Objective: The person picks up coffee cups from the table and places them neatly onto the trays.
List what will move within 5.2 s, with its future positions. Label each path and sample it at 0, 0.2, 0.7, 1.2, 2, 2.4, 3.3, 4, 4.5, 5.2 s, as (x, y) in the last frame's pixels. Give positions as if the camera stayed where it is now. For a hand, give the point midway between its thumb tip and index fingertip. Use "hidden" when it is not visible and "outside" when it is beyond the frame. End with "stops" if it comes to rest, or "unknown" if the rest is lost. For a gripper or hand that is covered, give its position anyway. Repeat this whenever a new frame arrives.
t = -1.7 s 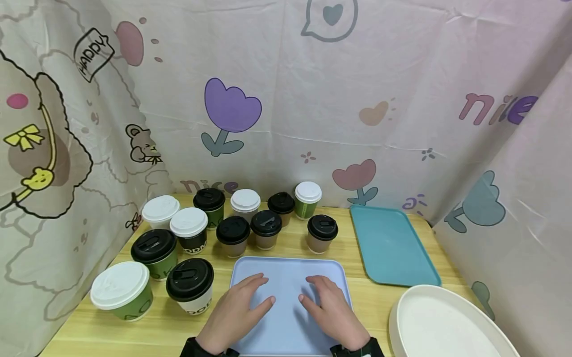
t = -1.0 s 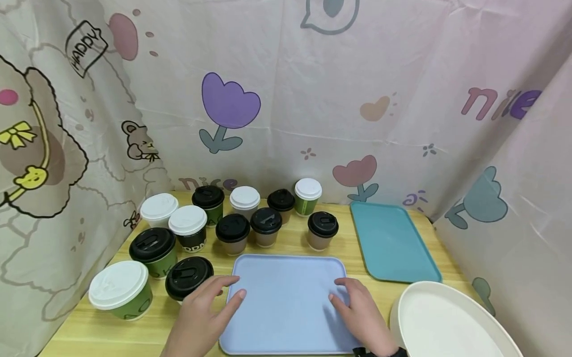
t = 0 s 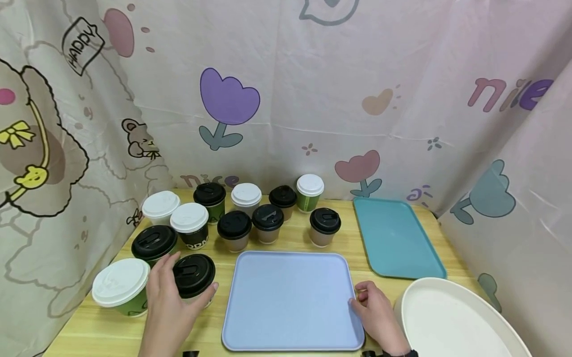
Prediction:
white paper cup with black lid: (195, 280) (195, 279) (198, 277) (212, 262) (247, 249) stops
left hand: (188, 271) (186, 272) (187, 275) (204, 257) (241, 245) stops

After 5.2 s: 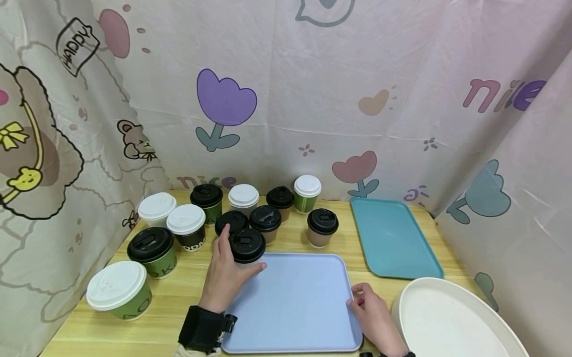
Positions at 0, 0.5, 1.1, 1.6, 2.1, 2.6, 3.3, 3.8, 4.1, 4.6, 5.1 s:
green paper cup with white lid: (122, 291) (122, 291) (122, 291) (122, 291) (122, 290) (129, 288) (188, 283) (225, 287) (238, 288) (246, 291) (272, 286)
left hand: (238, 246) (225, 254) (144, 279) (100, 294) (115, 287) (120, 285) (176, 280) (221, 287) (234, 291) (243, 292) (270, 295)

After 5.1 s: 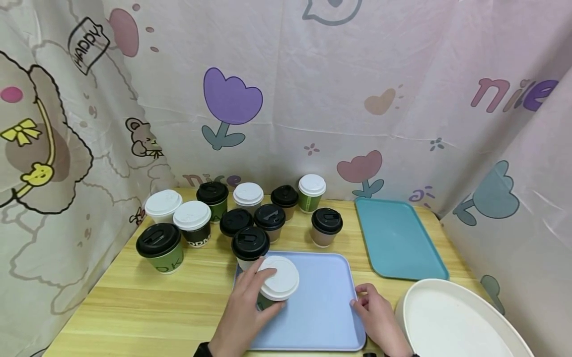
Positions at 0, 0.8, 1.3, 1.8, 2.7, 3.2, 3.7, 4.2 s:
green paper cup with white lid: (276, 284) (264, 285) (249, 287) (243, 285) (246, 283) stops
left hand: (274, 292) (261, 292) (243, 295) (239, 292) (238, 287) (237, 284) (237, 282) (245, 270)

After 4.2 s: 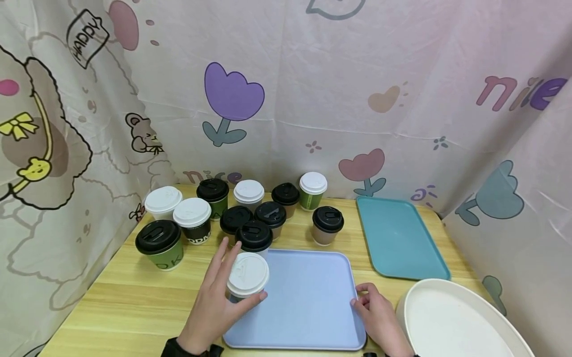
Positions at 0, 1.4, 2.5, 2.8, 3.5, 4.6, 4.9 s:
green paper cup with black lid: (160, 245) (160, 245) (160, 245) (160, 245) (160, 245) (160, 248) (159, 259)
left hand: (245, 269) (248, 265) (243, 283) (241, 284) (195, 266) (147, 251) (145, 267)

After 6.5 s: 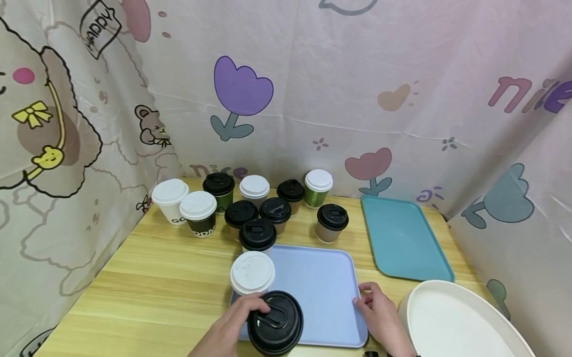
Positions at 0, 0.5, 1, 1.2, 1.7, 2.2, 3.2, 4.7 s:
green paper cup with black lid: (275, 323) (296, 310) (293, 293) (289, 280) (289, 246) (291, 238) (287, 249) (290, 248)
left hand: (266, 337) (290, 321) (282, 307) (276, 292) (277, 251) (279, 241) (278, 247) (279, 246)

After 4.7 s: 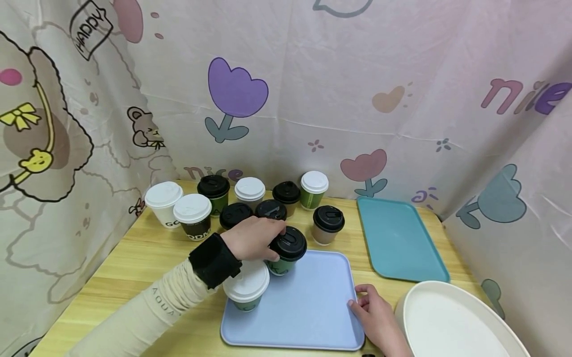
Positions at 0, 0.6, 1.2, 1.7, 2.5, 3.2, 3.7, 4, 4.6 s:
green paper cup with white lid: (247, 285) (247, 285) (247, 285) (247, 285) (247, 285) (239, 292) (232, 311) (230, 318) (232, 307)
left hand: (274, 249) (275, 249) (234, 250) (210, 310) (227, 325) (234, 303) (233, 321) stops

